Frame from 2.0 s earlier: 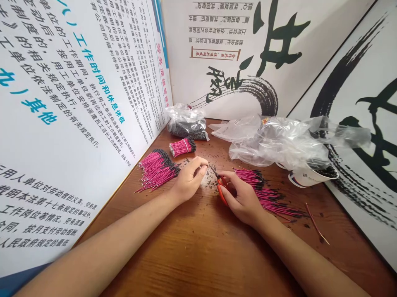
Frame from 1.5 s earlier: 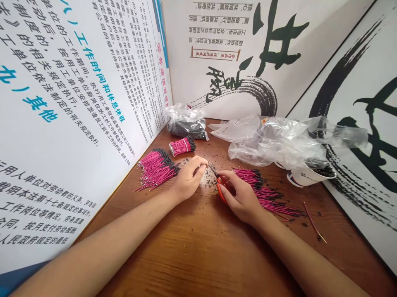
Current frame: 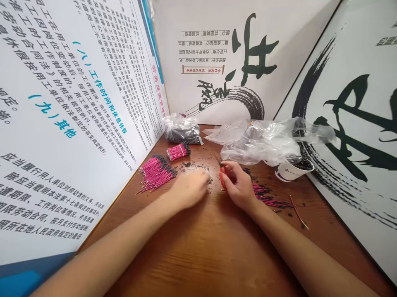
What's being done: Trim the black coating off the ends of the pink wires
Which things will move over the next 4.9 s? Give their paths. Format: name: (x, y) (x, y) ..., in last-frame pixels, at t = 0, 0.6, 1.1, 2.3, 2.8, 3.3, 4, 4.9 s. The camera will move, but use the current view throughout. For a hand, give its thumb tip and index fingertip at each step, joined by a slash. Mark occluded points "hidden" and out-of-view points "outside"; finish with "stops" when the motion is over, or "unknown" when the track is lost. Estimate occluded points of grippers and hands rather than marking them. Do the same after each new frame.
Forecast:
red-handled scissors: (222, 172) (233, 167) (227, 168) (213, 179) stops
pink wire with black tip: hidden hidden (222, 179) (199, 165) stops
left hand: (203, 179)/(203, 181) (220, 190)/(221, 191) (216, 188)/(218, 188) (200, 166)/(201, 168) stops
right hand: (222, 174)/(220, 167) (231, 168)/(232, 161) (227, 172)/(227, 164) (214, 182)/(213, 177) stops

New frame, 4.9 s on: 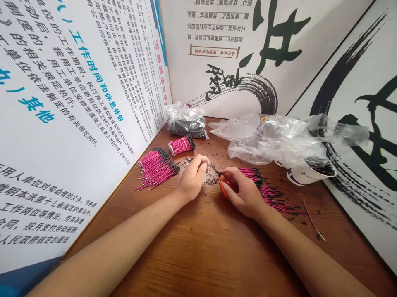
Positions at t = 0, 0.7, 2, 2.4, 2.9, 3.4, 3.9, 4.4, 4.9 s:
red-handled scissors: (221, 179) (221, 179) (221, 180) (220, 179) (224, 178) (226, 176) (248, 165) (239, 170) (224, 182)
pink wire with black tip: hidden hidden hidden hidden hidden hidden hidden (226, 186) (216, 184)
left hand: (206, 163)/(208, 167) (206, 163)/(207, 167) (207, 163)/(208, 168) (207, 163)/(207, 167) (206, 165)/(208, 166) (197, 180)/(198, 183) (251, 199)/(252, 196) (217, 185)/(217, 190) (210, 185)/(210, 187)
right hand: (222, 184)/(221, 177) (223, 184)/(221, 178) (222, 184)/(220, 177) (222, 184)/(220, 177) (224, 181)/(224, 174) (226, 179)/(226, 172) (249, 166)/(251, 159) (238, 171)/(240, 165) (224, 183)/(224, 176)

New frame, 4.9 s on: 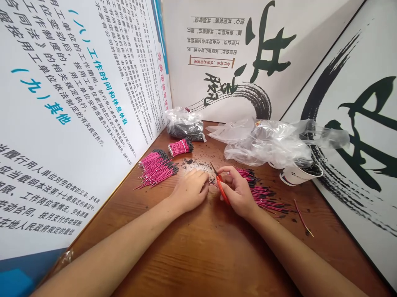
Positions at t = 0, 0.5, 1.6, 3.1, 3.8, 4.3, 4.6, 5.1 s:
pink wire with black tip: (212, 183) (213, 181) (202, 169) (201, 167) stops
left hand: (207, 184)/(206, 187) (212, 186)/(212, 189) (203, 171)/(203, 175) (199, 167)/(202, 172) (199, 167)/(201, 174) stops
right hand: (219, 182)/(219, 175) (217, 180)/(217, 173) (215, 184)/(212, 176) stops

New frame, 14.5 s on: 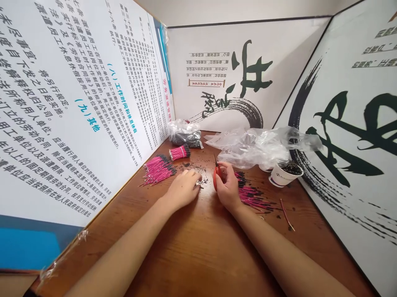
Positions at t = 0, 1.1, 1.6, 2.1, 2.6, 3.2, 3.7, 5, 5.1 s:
red-handled scissors: (216, 171) (210, 173) (201, 179) stops
right hand: (214, 173)/(215, 166) (209, 177)/(209, 169) (202, 183)/(199, 176) stops

